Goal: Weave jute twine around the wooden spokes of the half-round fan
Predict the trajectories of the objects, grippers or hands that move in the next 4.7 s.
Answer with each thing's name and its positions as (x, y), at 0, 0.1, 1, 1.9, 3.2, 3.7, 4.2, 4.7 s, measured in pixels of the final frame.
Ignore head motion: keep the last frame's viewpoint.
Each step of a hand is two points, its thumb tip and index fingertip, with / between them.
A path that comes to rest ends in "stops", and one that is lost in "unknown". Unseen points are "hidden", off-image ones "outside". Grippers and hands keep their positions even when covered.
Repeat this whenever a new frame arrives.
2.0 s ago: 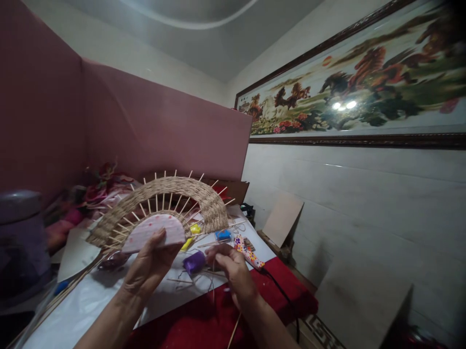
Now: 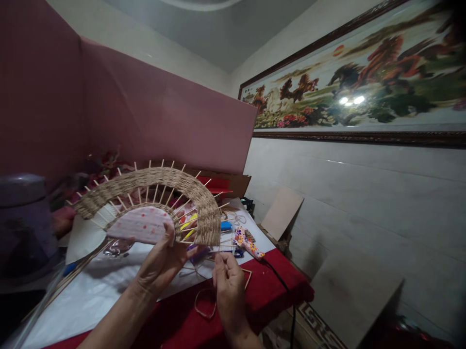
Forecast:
jute twine strand: (216, 276) (216, 277) (214, 268) (207, 262) (204, 260) (207, 262) (210, 269) (210, 269)
left hand: (173, 223)/(185, 209) (172, 222)/(183, 208) (171, 222)/(184, 210) (170, 222)/(186, 211) (173, 222)/(187, 219) (176, 223)/(190, 212) (179, 224)/(197, 218) (178, 225)/(195, 217)
right hand: (218, 256)/(213, 267) (218, 259)/(214, 258) (217, 257)/(218, 242) (212, 258)/(214, 241) (210, 258)/(209, 241) (214, 261)/(216, 247) (219, 263)/(219, 254) (217, 263)/(216, 253)

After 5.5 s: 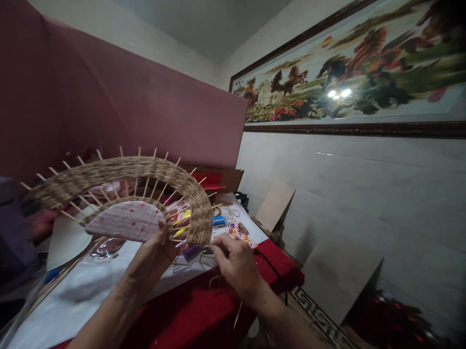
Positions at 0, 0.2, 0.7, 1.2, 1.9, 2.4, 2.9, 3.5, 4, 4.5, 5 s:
half-round woven fan with wooden spokes: (131, 198) (143, 200) (154, 202) (165, 206) (172, 207) (179, 214) (179, 215) (182, 217) (187, 222) (187, 222) (190, 224)
jute twine strand: (213, 256) (218, 243) (228, 227) (227, 219) (230, 208) (228, 203) (227, 206) (223, 193) (225, 186) (228, 188) (225, 184)
left hand: (169, 219)/(184, 210) (171, 221)/(187, 213) (173, 224)/(186, 216) (179, 227)/(192, 229) (178, 229)/(187, 228) (180, 233)/(191, 238) (175, 232)/(187, 239) (178, 236)/(189, 247) (177, 240)/(187, 255) (177, 239)/(189, 262) (180, 240)/(188, 260)
right hand: (215, 245)/(210, 250) (218, 233)/(216, 238) (231, 220)/(230, 223) (230, 212)/(231, 216) (232, 205)/(231, 208) (230, 200)/(231, 203) (226, 205)/(227, 208) (225, 191)/(226, 194) (224, 181)/(229, 184) (227, 188)/(228, 191) (227, 181)/(228, 183)

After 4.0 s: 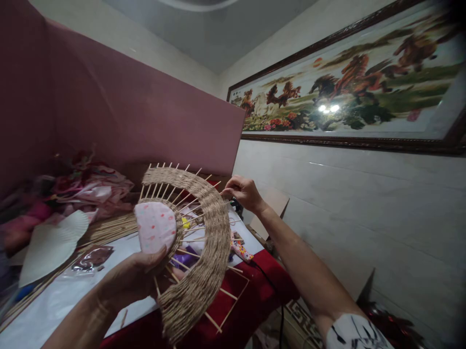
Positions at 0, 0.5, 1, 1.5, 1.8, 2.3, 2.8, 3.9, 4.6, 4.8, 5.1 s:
half-round woven fan with wooden spokes: (182, 232) (183, 232) (186, 235) (180, 225) (173, 233) (171, 238) (166, 238) (173, 250) (180, 251) (181, 253) (182, 254)
left hand: (170, 251)/(181, 268) (171, 251)/(183, 277) (175, 252)/(182, 274) (173, 254)/(185, 244) (157, 230)/(161, 219) (143, 239)/(144, 228) (142, 242)/(144, 231) (159, 243)/(161, 234) (161, 249)/(164, 236) (164, 248)/(166, 239) (168, 248)/(168, 245)
right hand: (221, 190)/(226, 192) (224, 196)/(225, 199) (225, 189)/(225, 192) (220, 189)/(220, 192) (217, 201)/(216, 202) (218, 187)/(219, 190) (219, 194)/(221, 193) (222, 191)/(222, 193) (216, 202)/(219, 203) (221, 192)/(221, 193) (224, 187)/(225, 189)

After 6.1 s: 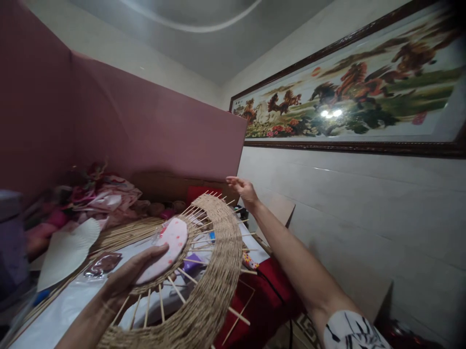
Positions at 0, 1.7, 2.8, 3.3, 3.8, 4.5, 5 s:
half-round woven fan with wooden spokes: (185, 266) (208, 207) hidden (211, 212) (207, 215) (209, 214) (211, 214)
jute twine strand: (224, 201) (155, 223) (145, 240) (149, 242) (143, 256) (148, 258) (152, 251)
left hand: (171, 252)/(180, 251) (155, 218)/(161, 215) (143, 238)/(148, 233) (138, 243)/(152, 232) (152, 249)/(160, 235) (153, 241)/(161, 236) (156, 243)/(160, 239)
right hand: (230, 180)/(225, 183) (221, 219)/(222, 215) unknown

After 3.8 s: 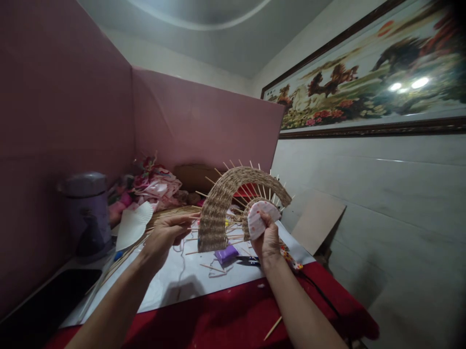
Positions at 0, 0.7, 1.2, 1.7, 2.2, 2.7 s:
jute twine strand: (186, 233) (190, 235) (193, 230) (194, 235) (190, 237) (195, 240)
left hand: (193, 228)/(199, 216) (195, 220)/(200, 217) (197, 223)/(199, 220) (196, 222)/(203, 220) (191, 223)/(200, 219) (200, 232)/(206, 228)

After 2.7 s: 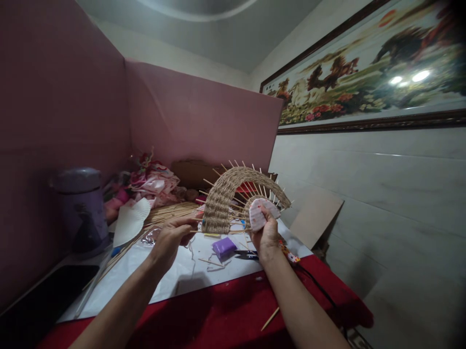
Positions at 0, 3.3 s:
jute twine strand: (192, 236) (198, 224)

